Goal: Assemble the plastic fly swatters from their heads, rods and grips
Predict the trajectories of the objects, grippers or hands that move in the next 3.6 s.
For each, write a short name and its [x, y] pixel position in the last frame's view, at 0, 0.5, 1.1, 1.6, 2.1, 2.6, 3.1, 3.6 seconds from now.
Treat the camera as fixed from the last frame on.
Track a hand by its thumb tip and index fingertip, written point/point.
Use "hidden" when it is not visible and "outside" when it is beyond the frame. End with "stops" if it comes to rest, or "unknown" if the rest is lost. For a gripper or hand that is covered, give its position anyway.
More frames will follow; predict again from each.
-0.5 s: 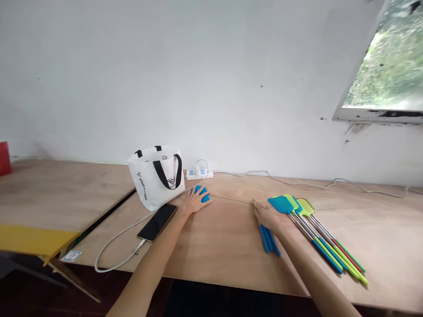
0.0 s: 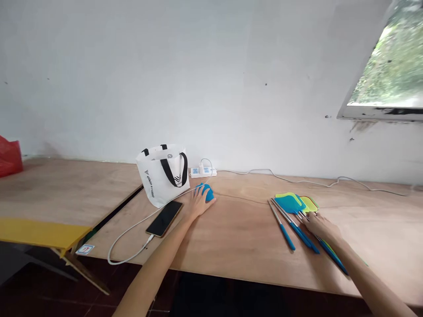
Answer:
blue and yellow swatter heads: [290, 203] [297, 200] [271, 183] [295, 203] [259, 212] [244, 219] [236, 226] [232, 233]
bunch of blue- and yellow-grip rods: [324, 242] [326, 239] [325, 219] [340, 236] [305, 225] [302, 247] [297, 252] [291, 262]
left hand: [214, 199]/[210, 189] [215, 200]/[211, 191] [222, 197]/[222, 192] [232, 212]/[232, 210] [217, 203]/[226, 204] [174, 217]/[165, 207] [174, 215]/[163, 202] [176, 215]/[166, 202]
right hand: [306, 220]/[302, 219] [308, 220]/[305, 221] [296, 203]/[294, 199] [315, 217]/[315, 223] [294, 217]/[285, 213] [274, 231]/[266, 229] [269, 238]/[261, 235] [270, 254]/[256, 246]

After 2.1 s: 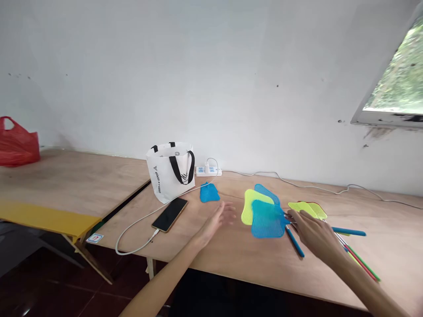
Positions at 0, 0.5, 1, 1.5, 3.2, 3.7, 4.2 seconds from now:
blue and yellow swatter heads: [264, 214] [248, 220] [241, 227] [235, 233] [209, 285] [213, 281] [189, 241]
bunch of blue- and yellow-grip rods: [324, 229] [305, 248] [301, 256] [295, 266] [290, 290] [291, 257] [351, 246]
left hand: [223, 203]/[230, 204] [179, 213]/[170, 203] [179, 212]/[169, 198] [180, 211]/[171, 198] [187, 272]/[223, 261] unknown
right hand: [300, 222]/[291, 217] [279, 235]/[270, 232] [274, 241]/[265, 238] [273, 257]/[259, 249] [252, 290]/[249, 301] [255, 273]/[260, 282] [327, 231]/[324, 236]

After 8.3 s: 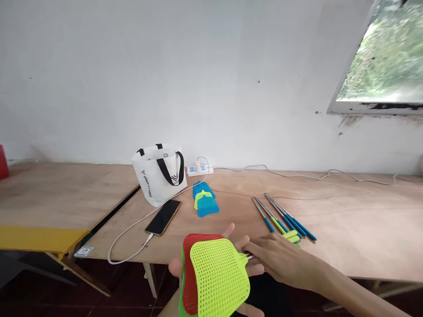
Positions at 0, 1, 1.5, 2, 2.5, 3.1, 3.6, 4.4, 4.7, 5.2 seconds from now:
yellow, red and green swatter heads: [215, 276] [199, 299] [207, 239] [210, 218] [211, 207] [213, 216] [210, 219] [205, 212] [203, 210] [202, 205]
bunch of yellow-, red- and green-grip rods: [274, 247] hidden hidden [337, 261] [271, 251] [262, 246] [224, 220] [214, 206] stops
left hand: [174, 261]/[229, 230] outside/[216, 284] unknown

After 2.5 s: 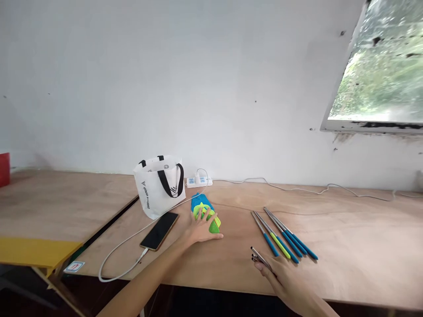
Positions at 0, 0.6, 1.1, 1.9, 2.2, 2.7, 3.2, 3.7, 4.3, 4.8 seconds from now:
yellow, red and green swatter heads: [210, 220] [211, 230] [209, 234] [204, 226] [201, 224] [201, 218] stops
bunch of yellow-, red- and green-grip rods: [268, 267] [260, 262] [223, 235] [214, 223] [211, 220] [214, 220] [217, 220] [221, 230] [235, 233] [233, 245]
left hand: [223, 237]/[217, 214] [213, 220]/[204, 207] [206, 208]/[196, 202] [205, 203]/[201, 199] [206, 200]/[199, 195] [206, 198]/[199, 193] unknown
right hand: [257, 263]/[253, 271] [233, 227]/[242, 239] [212, 204]/[212, 208] unknown

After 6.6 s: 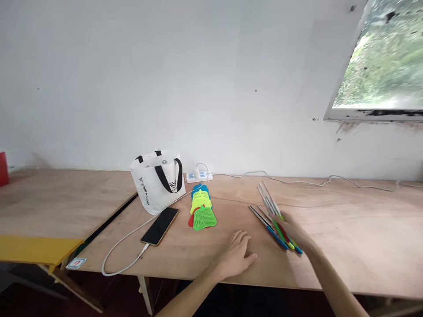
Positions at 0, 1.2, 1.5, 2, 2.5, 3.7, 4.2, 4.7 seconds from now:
bunch of yellow-, red- and green-grip rods: [278, 220] [307, 227] [302, 228] [301, 229] [298, 224] [295, 222] [295, 222] [304, 226]
left hand: [257, 257]/[254, 239] [276, 246]/[273, 231] [275, 245]/[273, 232] [275, 245]/[273, 233] [274, 245]/[272, 233] [273, 243]/[276, 234] [273, 244]/[273, 232] [273, 244]/[272, 233]
right hand: [270, 215]/[274, 221] [306, 219]/[306, 223] [295, 219]/[296, 221] [305, 226]/[302, 230] [306, 234]/[305, 238] [290, 230]/[291, 238] [320, 233]/[318, 237] [319, 237]/[317, 235]

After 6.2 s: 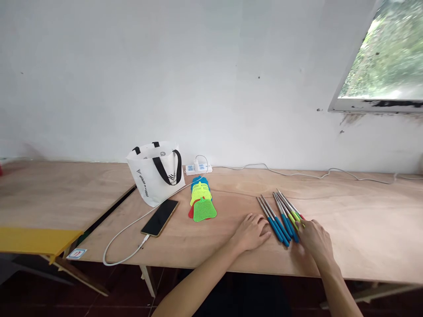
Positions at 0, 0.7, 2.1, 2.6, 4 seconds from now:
bunch of yellow-, red- and green-grip rods: [293, 213] [299, 219] stops
bundle of steel rods with blue grips: [275, 222] [274, 222] [270, 219] [252, 215] [241, 224]
left hand: [272, 235]/[271, 226] [271, 234]/[270, 226] [260, 224]/[261, 215] [255, 199]/[259, 198] [245, 234]/[244, 251]
right hand: [298, 223]/[298, 228] [277, 222]/[278, 222] [279, 229]/[272, 220] [250, 220]/[246, 217] [248, 186]/[248, 194]

